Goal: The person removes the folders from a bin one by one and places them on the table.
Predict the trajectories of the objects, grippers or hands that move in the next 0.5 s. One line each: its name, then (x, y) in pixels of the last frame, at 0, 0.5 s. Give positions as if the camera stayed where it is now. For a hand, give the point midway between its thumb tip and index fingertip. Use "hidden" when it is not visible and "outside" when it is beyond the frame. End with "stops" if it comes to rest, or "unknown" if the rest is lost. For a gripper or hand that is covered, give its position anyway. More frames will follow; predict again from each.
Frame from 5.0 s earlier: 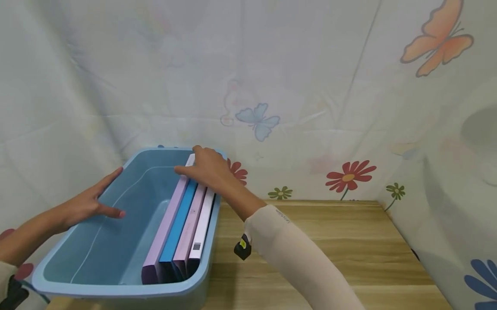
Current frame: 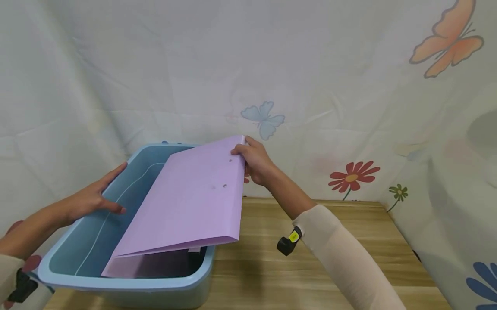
purple folder: (190, 200) (210, 197)
right hand: (229, 149) (246, 146)

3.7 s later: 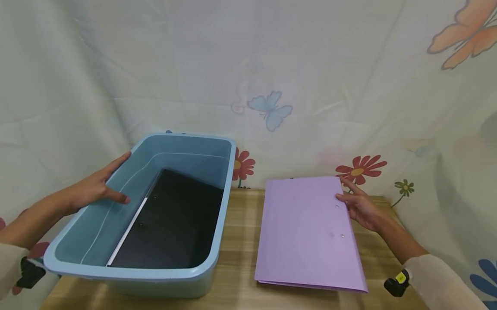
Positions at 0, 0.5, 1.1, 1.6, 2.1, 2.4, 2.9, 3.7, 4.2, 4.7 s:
purple folder: (308, 232) (320, 235) (333, 236) (347, 238) (347, 238) (348, 238) (351, 239) (371, 239) (375, 239) (376, 239)
right hand: (332, 185) (343, 190) (353, 196) (355, 205) (359, 208) (332, 214) (327, 223) (345, 223) (349, 224) (349, 223)

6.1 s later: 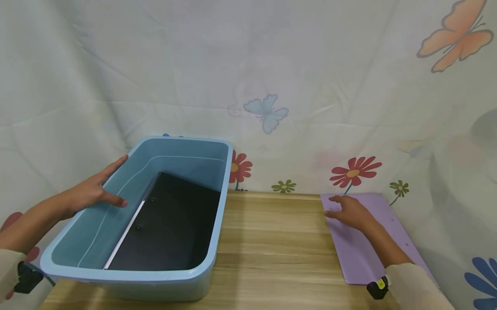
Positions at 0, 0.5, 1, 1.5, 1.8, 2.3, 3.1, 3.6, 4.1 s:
right hand: (320, 205) (305, 198) (289, 189) (280, 184) (275, 180) (268, 175) (249, 164) (237, 156) (220, 148)

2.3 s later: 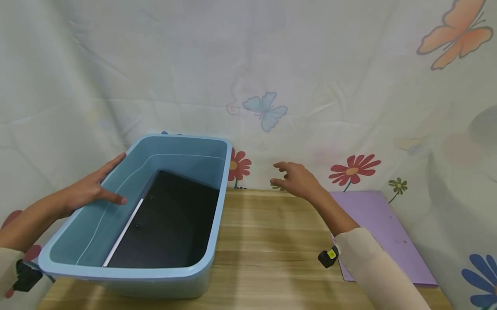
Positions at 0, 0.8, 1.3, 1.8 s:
right hand: (267, 173) (248, 162) (236, 154) (219, 146)

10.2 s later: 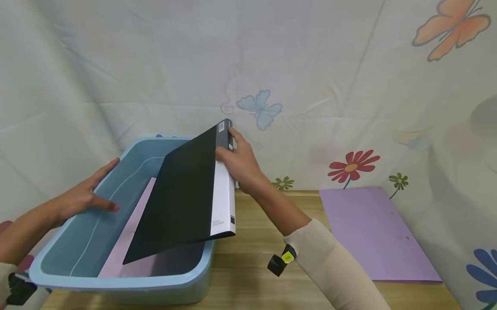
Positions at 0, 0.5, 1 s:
black folder with white spine: (189, 193) (200, 192) (218, 192)
right hand: (222, 139) (239, 145) (253, 146)

